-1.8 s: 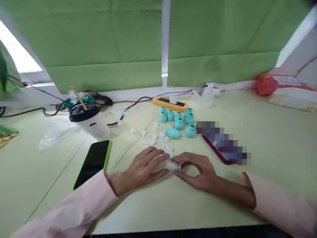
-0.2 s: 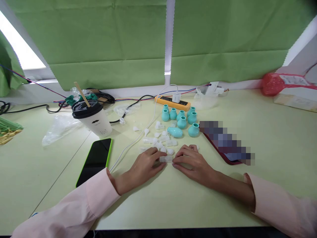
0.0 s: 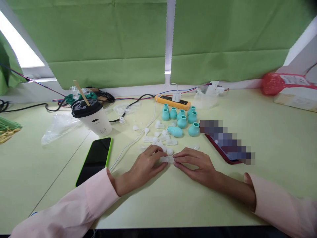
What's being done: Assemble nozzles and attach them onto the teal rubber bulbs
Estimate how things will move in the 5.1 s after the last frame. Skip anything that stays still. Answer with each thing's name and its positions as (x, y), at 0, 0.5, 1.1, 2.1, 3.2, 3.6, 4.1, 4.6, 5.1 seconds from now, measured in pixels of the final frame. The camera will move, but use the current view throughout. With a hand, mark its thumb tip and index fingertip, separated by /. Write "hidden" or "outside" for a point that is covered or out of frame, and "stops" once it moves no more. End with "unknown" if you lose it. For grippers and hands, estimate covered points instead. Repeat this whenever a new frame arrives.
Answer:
clear plastic nozzle connector: (167, 159) (170, 164) (169, 164) (169, 167) (172, 165) (169, 167) (170, 168) (169, 171) (168, 177)
left hand: (165, 162)/(168, 155) (171, 168)/(173, 163) (172, 169)/(172, 161) (171, 172)/(168, 169) (170, 172)/(170, 170) (175, 175)/(172, 162) (177, 177)/(173, 170) (175, 178)/(173, 172) (176, 185)/(172, 178)
right hand: (177, 164)/(174, 165) (176, 165)/(174, 164) (176, 166)/(172, 166) (177, 170)/(171, 168) (175, 168)/(170, 158) (176, 173)/(173, 168) (177, 174)/(175, 169) (176, 177)/(173, 172) (178, 185)/(173, 176)

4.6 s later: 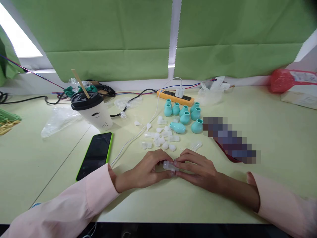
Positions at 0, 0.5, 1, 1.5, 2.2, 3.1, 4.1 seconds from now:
teal rubber bulb: (178, 128) (178, 128) (178, 128) (178, 128) (178, 128) (176, 126) (189, 159)
clear plastic nozzle connector: (169, 167) (169, 173) (165, 160) (163, 157) (163, 153) (163, 152) (168, 158)
white cone nozzle tip: hidden hidden hidden (172, 147) (179, 151) (176, 146) (176, 146)
left hand: (175, 174)/(173, 168) (176, 181)/(172, 174) (168, 165)/(173, 155) (169, 165)/(170, 153) (170, 159)/(167, 152) (171, 163)/(165, 148) (169, 162)/(170, 154)
right hand: (177, 173)/(174, 168) (179, 181)/(175, 172) (184, 146)/(183, 127) (178, 152)/(174, 143) (181, 154)/(176, 146) (180, 130)/(176, 122) (182, 165)/(181, 154)

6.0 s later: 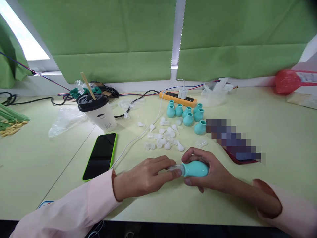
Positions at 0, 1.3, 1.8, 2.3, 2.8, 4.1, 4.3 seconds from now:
teal rubber bulb: (195, 169) (158, 169) (159, 170) (160, 168) (161, 174) (164, 174) (165, 176)
clear plastic nozzle connector: (176, 170) (164, 147) (173, 158) (174, 165) (174, 170) (176, 171) (177, 172)
white cone nozzle tip: (180, 147) (180, 147) (186, 145) (185, 162) (185, 168) (187, 170) (188, 170)
left hand: (171, 175)/(181, 174) (166, 145)/(172, 149) (176, 163)/(175, 163) (177, 171)/(178, 166) (178, 177)/(181, 171) (180, 180)/(185, 172) (182, 182)/(186, 168)
right hand: (183, 183)/(185, 166) (189, 149)/(185, 138) (183, 149)/(181, 145) (186, 169)/(178, 159) (187, 176)/(178, 166) (183, 179)/(177, 166) (183, 177)/(178, 166)

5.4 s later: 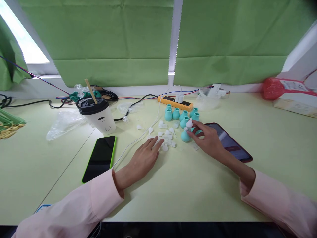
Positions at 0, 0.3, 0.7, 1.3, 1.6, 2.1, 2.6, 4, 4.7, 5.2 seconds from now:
clear plastic nozzle connector: hidden hidden (171, 145) (178, 144) (173, 155) (167, 156) (169, 162) (172, 165) (172, 157) (171, 162)
left hand: (157, 151)/(163, 140) (161, 156)/(170, 145) (161, 155)/(167, 144) (159, 152)/(165, 140) (171, 165)/(174, 150) (167, 160)/(171, 154) (170, 167)/(172, 160) (173, 170)/(178, 164) (174, 171)/(171, 150) (173, 169)/(171, 157)
right hand: (188, 131)/(188, 121) (188, 143)/(184, 136) (176, 153)/(169, 149) (179, 148)/(175, 144) (176, 161)/(174, 152) (184, 151)/(181, 149) (176, 159)/(174, 158) (175, 168)/(172, 160) (178, 163)/(174, 157) (176, 171)/(173, 162)

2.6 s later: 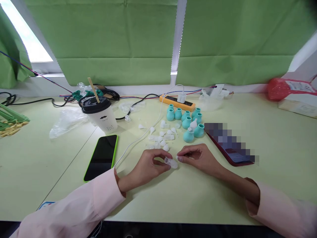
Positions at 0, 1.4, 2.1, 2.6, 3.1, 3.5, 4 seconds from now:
clear plastic nozzle connector: (171, 163) (174, 165) (174, 157) (173, 163) (181, 150) (180, 155) (180, 159)
left hand: (171, 167)/(174, 160) (175, 170)/(180, 165) (176, 172)/(173, 150) (175, 170)/(173, 158) (153, 141)/(155, 140) (160, 152)/(164, 139) (166, 147)/(170, 140)
right hand: (178, 159)/(176, 159) (177, 168)/(174, 161) (180, 164)/(176, 157) (178, 171)/(175, 162) (183, 153)/(184, 150) (180, 157)/(181, 152) (180, 163)/(176, 159)

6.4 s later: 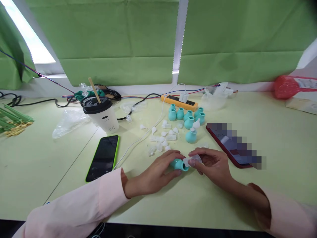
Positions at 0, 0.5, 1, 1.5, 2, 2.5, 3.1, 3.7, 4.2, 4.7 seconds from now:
teal rubber bulb: (179, 165) (171, 169) (172, 173) (173, 171) (169, 168) (156, 156) (161, 166) (163, 172) (166, 176) (163, 178)
clear plastic nozzle connector: (193, 161) (191, 170) (191, 174) (189, 168) (185, 165) (158, 146) (176, 162) (178, 169) (180, 172) (178, 172)
white cone nozzle tip: (167, 148) (167, 148) (167, 148) (167, 148) (167, 148) (167, 148) (180, 147) (186, 167) (189, 171) (187, 170)
left hand: (182, 172)/(188, 161) (183, 180)/(180, 169) (187, 186)/(181, 175) (187, 183)/(183, 167) (182, 172)/(179, 163) (161, 154)/(163, 149) (175, 166)/(175, 161) (177, 174)/(177, 169) (179, 178)/(179, 174) (177, 180)/(178, 172)
right hand: (187, 162)/(189, 158) (188, 176)/(185, 165) (187, 180)/(184, 172) (183, 175)/(182, 164) (184, 168)/(181, 163) (187, 161)/(181, 149) (179, 151)/(178, 147) (192, 173)/(184, 170) (193, 176)/(188, 177) (190, 178)/(186, 176)

